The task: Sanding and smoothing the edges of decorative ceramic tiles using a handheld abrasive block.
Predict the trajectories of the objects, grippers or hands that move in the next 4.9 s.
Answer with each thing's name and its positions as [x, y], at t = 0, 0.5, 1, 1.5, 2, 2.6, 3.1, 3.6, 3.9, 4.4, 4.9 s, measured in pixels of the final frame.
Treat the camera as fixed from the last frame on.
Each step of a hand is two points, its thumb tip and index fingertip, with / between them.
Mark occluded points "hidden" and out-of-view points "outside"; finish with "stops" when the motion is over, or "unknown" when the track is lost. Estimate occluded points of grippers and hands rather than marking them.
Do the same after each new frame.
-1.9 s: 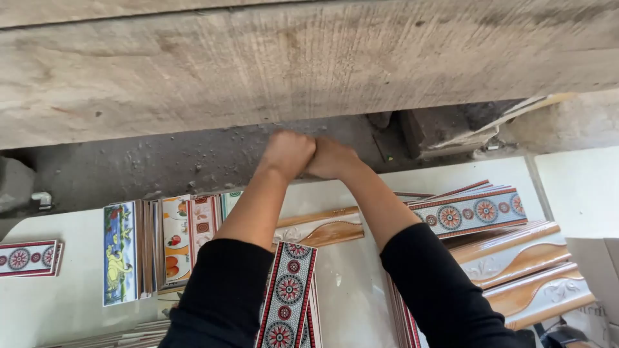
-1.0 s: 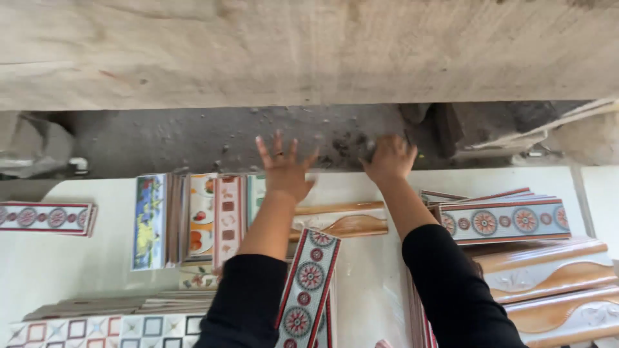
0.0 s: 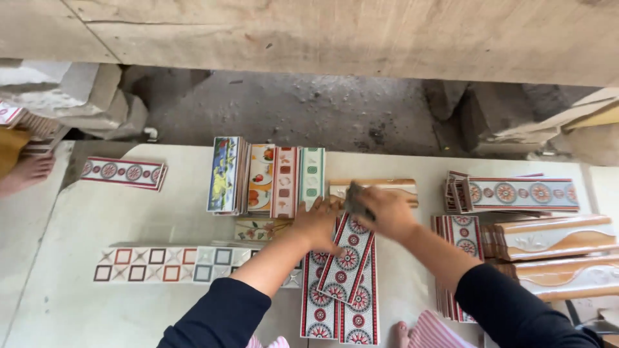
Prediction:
grey-green cloth: [358, 201] [371, 207] [371, 201] [363, 212] [356, 222] [364, 198] [342, 251] [360, 235] [354, 273] [353, 255] [342, 276]
red-bordered medallion tile: [347, 257] [348, 244] [353, 244] [348, 252] [350, 245] [351, 242] [350, 241] [352, 239] [357, 237] [356, 234] [352, 232]
left hand: [349, 259]/[339, 204] [335, 261]/[343, 202] [336, 263]/[343, 211] [334, 214]/[335, 215] [359, 192]/[358, 182] [345, 204]/[343, 184] [315, 257]/[317, 230] [340, 268]/[350, 216] [356, 288]/[358, 225] [359, 295]/[349, 225] [329, 286]/[344, 222]
right hand: [359, 217]/[357, 198] [372, 223]/[371, 216] [373, 222]/[375, 211] [369, 230]/[359, 201] [363, 233]/[352, 216] [367, 213]/[364, 189] [341, 259]/[329, 241] [370, 251]/[354, 227] [359, 281]/[344, 255] [359, 251]/[346, 246] [349, 293]/[338, 279]

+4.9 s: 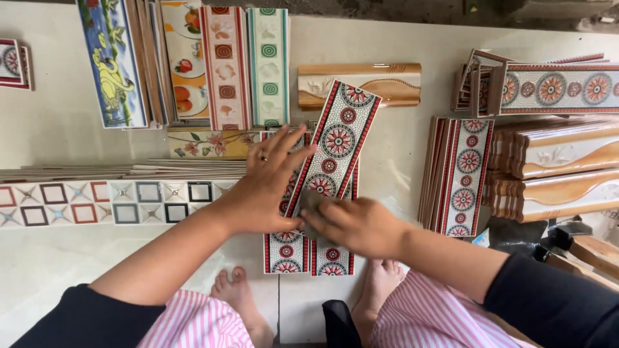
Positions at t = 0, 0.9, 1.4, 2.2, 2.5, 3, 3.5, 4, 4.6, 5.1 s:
grey-green cloth: [315, 211] [319, 184] [345, 152] [459, 174] [449, 167] [451, 171] [415, 197] [405, 250] [397, 141] [360, 185]
red-bordered medallion tile: [330, 159] [290, 210] [280, 217] [291, 215] [307, 223] stops
red-bordered medallion tile: [467, 179] [467, 179] [467, 179] [467, 179] [467, 179] [440, 188] [415, 156] [403, 112] [381, 109] [366, 113]
left hand: [300, 223]/[318, 147] [286, 168]/[288, 113] [276, 173]/[264, 129] [310, 206]/[322, 158] [369, 196]/[371, 161] [446, 167]/[426, 133] [384, 128]/[428, 133] [368, 85]/[413, 78] [348, 89]/[381, 70] [332, 93]/[369, 78]
right hand: [324, 231]/[309, 216] [313, 165]/[311, 150] [354, 135]/[345, 149] [456, 185]/[477, 164] [429, 186]/[465, 160] [432, 179]/[455, 150] [421, 204]/[412, 181] [412, 253]/[379, 233] [396, 134]/[399, 122] [357, 189]/[350, 191]

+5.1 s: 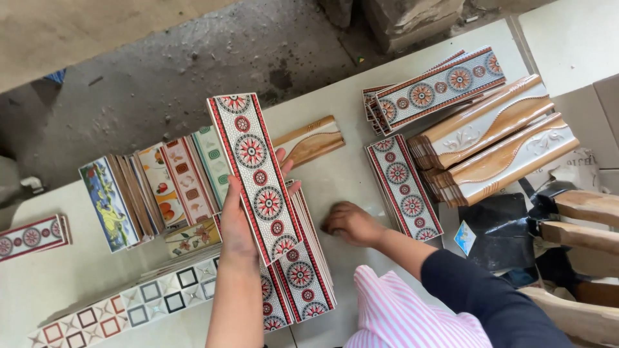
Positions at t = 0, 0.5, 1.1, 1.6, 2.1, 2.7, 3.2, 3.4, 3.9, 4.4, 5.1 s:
grey-green cloth: [331, 224] [407, 202] [388, 223] [363, 217] [340, 211] [321, 207] [375, 175] [338, 195] [374, 188] [371, 178] [367, 162]
red-bordered medallion tile: [257, 177] [288, 163] [322, 186] [325, 183] [317, 174] [305, 176] [344, 184] [358, 197] [359, 210] [363, 231] [355, 199]
left hand: [229, 173]/[263, 150] [266, 155]/[295, 136] [305, 173]/[331, 162] [305, 179]/[339, 168] [287, 173]/[329, 164] [283, 180]/[312, 158] [320, 177]/[349, 164] [329, 185]/[354, 170] [375, 227]/[366, 187] [384, 253]/[382, 200] [348, 181]/[363, 173]
right hand: [329, 228]/[325, 233] [433, 182]/[420, 193] [395, 190]/[379, 187] [318, 263]/[310, 199] [319, 178]/[318, 132] [325, 222]/[320, 185] [384, 177]/[378, 138] [329, 219]/[309, 182] [354, 214]/[339, 188] [374, 162]/[362, 158] [364, 159]/[375, 117]

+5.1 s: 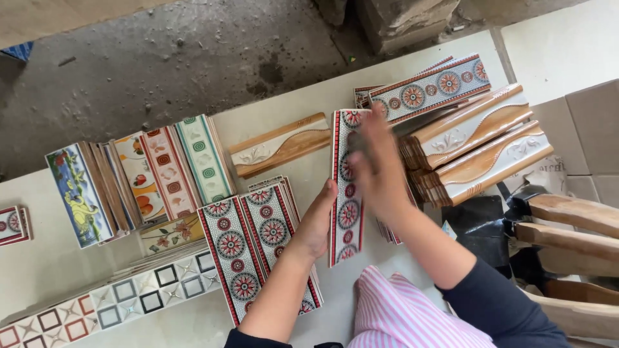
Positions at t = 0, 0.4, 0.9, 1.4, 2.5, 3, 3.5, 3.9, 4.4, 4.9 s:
grey-green cloth: [360, 155] [305, 229] [372, 213] [363, 219] [339, 217] [375, 241] [378, 228] [381, 227] [379, 243] [359, 224]
red-bordered medallion tile: [349, 189] [294, 158] [347, 192] [338, 205] [316, 213] stops
red-bordered medallion tile: [392, 187] [392, 187] [392, 187] [392, 187] [392, 187] [392, 187] [392, 187] [392, 187] [372, 210] [344, 194]
left hand: [341, 172]/[353, 167] [268, 154]/[301, 140] [312, 183]/[329, 180] [305, 157]/[297, 138] [293, 158]/[305, 150] [306, 161]/[319, 160] [356, 185]/[363, 177] [362, 193]/[366, 184] [353, 180]/[334, 168] [321, 176]/[356, 171]
right hand: [357, 152]/[369, 110] [303, 241]/[291, 212] [373, 173]/[365, 161] [339, 198]/[346, 184] [329, 215]/[326, 195] [339, 271]/[319, 227] [376, 203]/[389, 166] [381, 202]/[393, 161] [358, 225]/[369, 180] [347, 216]/[350, 168]

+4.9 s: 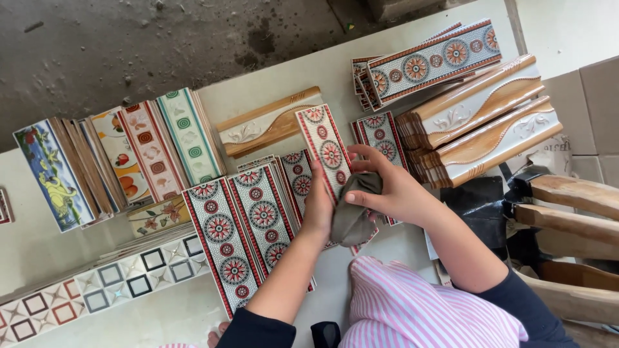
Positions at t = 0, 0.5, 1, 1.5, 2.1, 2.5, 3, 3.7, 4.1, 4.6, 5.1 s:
grey-green cloth: [354, 209] [331, 187] [320, 201] [345, 201] [335, 222] [352, 225] [351, 222] [384, 152] [351, 210] [361, 135] [337, 159]
red-bordered medallion tile: [339, 177] [310, 164] [290, 155] [326, 169] [331, 181] [363, 219] [358, 213] [350, 207] [347, 197] [345, 207] [337, 169]
left hand: [315, 157]/[352, 151] [285, 154]/[318, 140] [263, 149]/[268, 131] [298, 150]/[334, 142] [303, 158]/[345, 161] [333, 184]/[363, 195] [340, 178]/[363, 191] [332, 168]/[372, 190] [321, 164]/[342, 174] [340, 170]/[359, 187] [322, 147]/[331, 141]
right hand: [341, 200]/[345, 149] [310, 235]/[306, 180] [328, 213]/[315, 208] [328, 228]/[333, 199] [320, 238]/[320, 226] [329, 223]/[335, 217] [331, 237]/[331, 212] [371, 149]/[379, 135] [329, 233]/[336, 201] [345, 132]/[359, 117] [333, 173]/[329, 133]

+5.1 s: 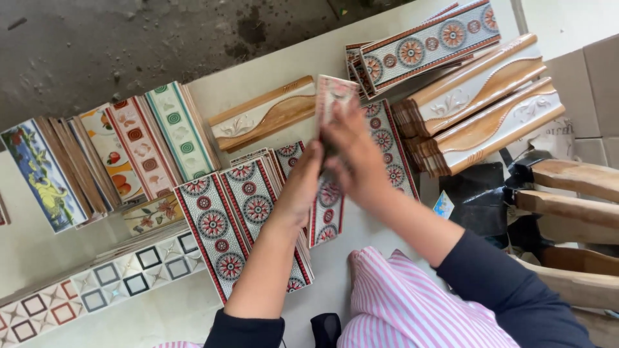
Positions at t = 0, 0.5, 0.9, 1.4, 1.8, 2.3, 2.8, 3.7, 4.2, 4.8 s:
grey-green cloth: [332, 150] [346, 166] [382, 170] [384, 161] [437, 119] [326, 174] [332, 166] [343, 151] [309, 263] [303, 212]
red-bordered medallion tile: [332, 160] [337, 159] [351, 182] [350, 161] [343, 166] [328, 167] [320, 166] [319, 162] [303, 153] [303, 158]
left hand: [315, 138]/[326, 132] [318, 136]/[349, 124] [354, 153]/[356, 145] [354, 201]/[330, 139] [329, 187]/[368, 172] [300, 174]/[331, 183] [285, 156]/[352, 171] [299, 172]/[332, 175] [280, 151]/[330, 138] [276, 158]/[324, 145]
right hand: [327, 164]/[323, 123] [344, 176]/[343, 135] [379, 132]/[375, 140] [382, 125]/[386, 123] [420, 112]/[465, 77] [313, 181]/[318, 141] [297, 224]/[278, 197] [337, 155]/[338, 116] [310, 275]/[279, 255] [292, 222]/[279, 186]

